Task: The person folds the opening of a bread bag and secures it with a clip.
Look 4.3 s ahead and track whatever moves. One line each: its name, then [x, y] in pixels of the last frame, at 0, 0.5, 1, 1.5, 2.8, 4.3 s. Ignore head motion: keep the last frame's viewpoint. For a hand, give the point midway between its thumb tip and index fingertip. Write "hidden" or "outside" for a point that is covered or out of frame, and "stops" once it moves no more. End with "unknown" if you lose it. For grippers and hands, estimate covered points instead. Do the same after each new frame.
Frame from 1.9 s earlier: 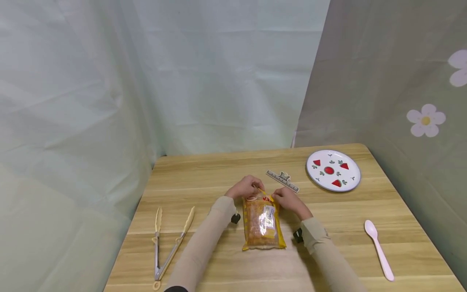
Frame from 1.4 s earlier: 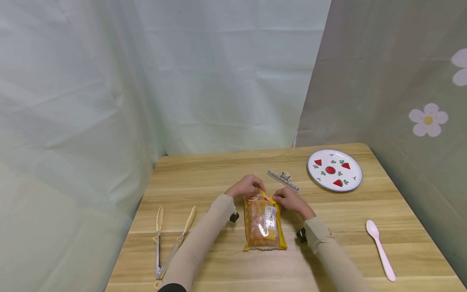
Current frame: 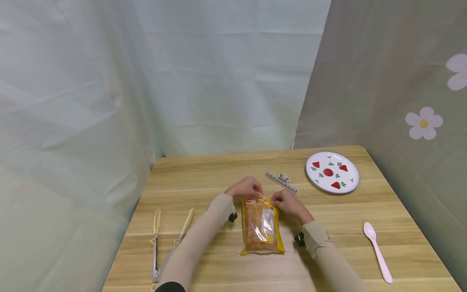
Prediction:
right hand: [263, 204] [265, 205] [266, 205] [266, 204] [274, 174] [277, 181]

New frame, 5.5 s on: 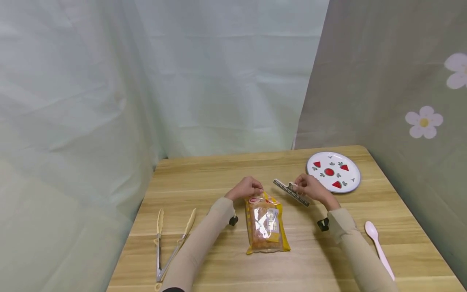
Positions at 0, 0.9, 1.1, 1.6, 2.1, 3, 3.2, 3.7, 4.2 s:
long metal clip: [292, 191] [289, 201] [287, 202] [282, 202] stops
right hand: [287, 187] [284, 198] [282, 199] [278, 198] stops

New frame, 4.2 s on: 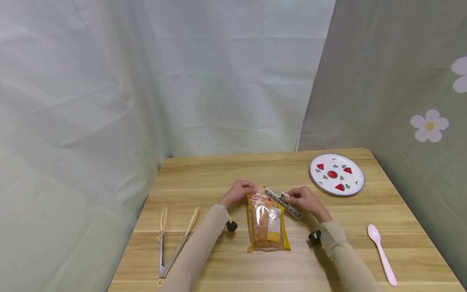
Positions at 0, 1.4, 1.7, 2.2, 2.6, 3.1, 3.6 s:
long metal clip: [283, 202] [273, 195] stops
right hand: [280, 199] [268, 193] [268, 192] [267, 192] [268, 191] stops

